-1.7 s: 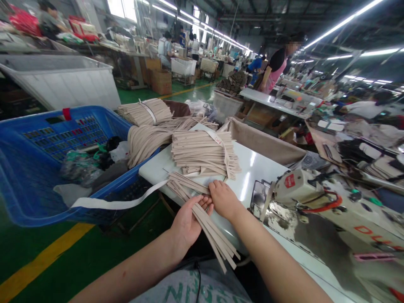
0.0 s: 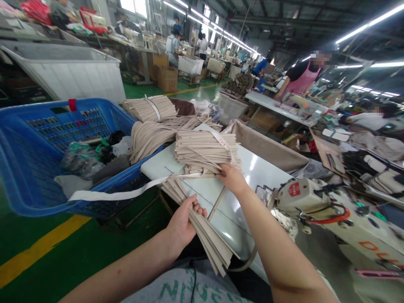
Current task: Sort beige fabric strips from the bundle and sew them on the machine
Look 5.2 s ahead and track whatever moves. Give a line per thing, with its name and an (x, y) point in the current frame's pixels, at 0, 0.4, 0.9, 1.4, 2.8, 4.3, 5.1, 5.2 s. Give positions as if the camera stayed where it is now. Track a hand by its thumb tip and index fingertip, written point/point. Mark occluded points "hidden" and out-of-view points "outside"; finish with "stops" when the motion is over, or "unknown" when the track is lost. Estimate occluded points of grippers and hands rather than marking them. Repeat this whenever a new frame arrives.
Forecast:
left hand: (197, 195)/(193, 201) (197, 196)/(194, 203) (197, 197)/(194, 203) (199, 191)/(201, 194) (200, 200)/(197, 202) stops
right hand: (219, 174)/(218, 169) (218, 176)/(216, 174) (221, 168)/(219, 168) (216, 188)/(215, 187) stops

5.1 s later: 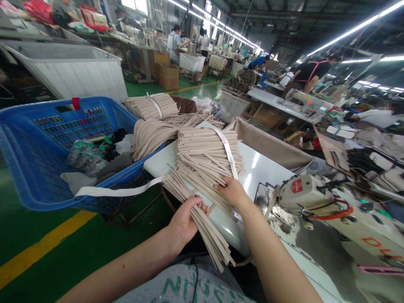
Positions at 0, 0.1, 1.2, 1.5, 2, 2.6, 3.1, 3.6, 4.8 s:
left hand: (202, 198)/(199, 200) (201, 198)/(199, 200) (201, 199)/(199, 199) (201, 199)/(199, 200) (201, 199)/(198, 200) (201, 192)/(204, 191) (201, 196)/(199, 198) (202, 196)/(201, 198) (203, 198)/(201, 195)
right hand: (215, 186)/(217, 188) (217, 184)/(218, 186) (219, 184)/(220, 185) (212, 195)/(215, 192) (218, 189)/(218, 187) (216, 198)/(217, 194) (217, 184)/(217, 179) (214, 186)/(213, 184) (220, 177)/(219, 171)

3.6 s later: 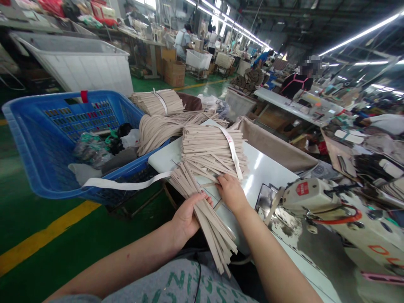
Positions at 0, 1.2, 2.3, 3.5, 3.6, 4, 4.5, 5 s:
right hand: (218, 184)/(217, 182) (224, 175)/(223, 169) (219, 187)/(224, 190) (220, 180)/(217, 184) (220, 179)/(219, 184) (220, 187)/(221, 190) (211, 197)/(213, 203) (216, 197)/(212, 204)

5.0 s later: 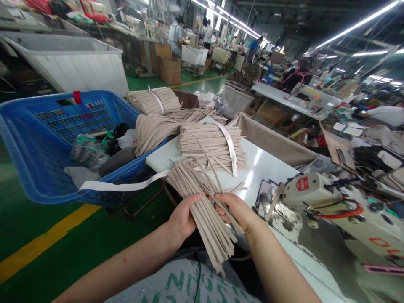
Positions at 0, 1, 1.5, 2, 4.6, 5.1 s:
handful of beige fabric strips: (202, 210) (200, 208) (195, 209) (193, 208) hidden hidden
left hand: (203, 196)/(207, 195) (203, 193)/(206, 191) (198, 194)/(197, 188) (194, 193)/(194, 186) unknown
right hand: (215, 195)/(212, 203) (214, 209)/(212, 203) (230, 199)/(222, 187) (242, 200)/(238, 200) unknown

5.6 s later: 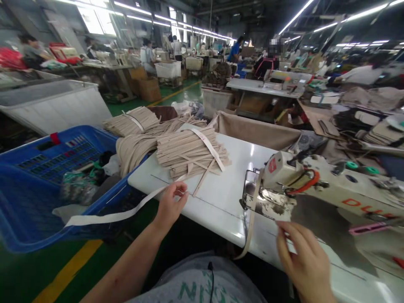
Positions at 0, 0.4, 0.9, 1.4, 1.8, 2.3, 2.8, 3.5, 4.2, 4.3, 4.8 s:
handful of beige fabric strips: hidden hidden hidden hidden (185, 176) (183, 191) (190, 190) (188, 189) (188, 193) (187, 193) (185, 199)
left hand: (187, 193)/(185, 188) (170, 192)/(167, 182) (159, 189)/(158, 182) (188, 186)/(190, 182) (189, 174)/(191, 174) (184, 176)/(186, 177) (191, 172)/(191, 174) (188, 172)/(187, 177) (188, 172)/(191, 175) (187, 174)/(189, 176) (187, 183)/(187, 184)
right hand: (271, 227)/(269, 214) (213, 171)/(205, 165) (202, 164)/(202, 163) (201, 167)/(201, 167) (198, 177)/(197, 177) (201, 165)/(198, 161) (204, 178)/(203, 178) (206, 165)/(204, 164) (195, 161)/(188, 153) (197, 165)/(193, 161) (200, 182)/(200, 183)

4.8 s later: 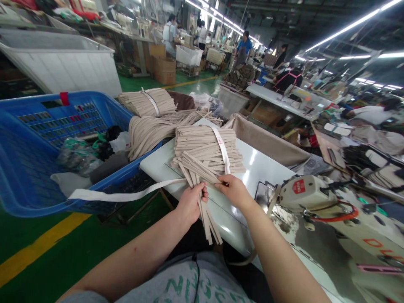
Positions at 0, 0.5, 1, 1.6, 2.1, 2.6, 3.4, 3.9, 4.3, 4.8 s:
handful of beige fabric strips: (201, 199) (203, 198) (202, 198) (200, 196) (198, 196) (199, 196) (198, 196) (198, 196) (194, 203) (196, 205)
left hand: (205, 183)/(205, 184) (209, 182)/(205, 181) (207, 184)/(206, 182) (203, 180)/(201, 186) (202, 180)/(199, 187) (202, 179)/(199, 187) (203, 178)/(200, 185) (201, 179)/(198, 189) (199, 185)/(194, 191) (203, 185)/(203, 187)
right hand: (217, 184)/(216, 185) (221, 179)/(218, 175) (218, 187)/(216, 186) (220, 178)/(218, 175) (221, 173)/(217, 171) (216, 184)/(214, 183) (218, 176)/(213, 173) (211, 185)/(210, 184) (218, 191)/(218, 190) (208, 194)/(206, 198)

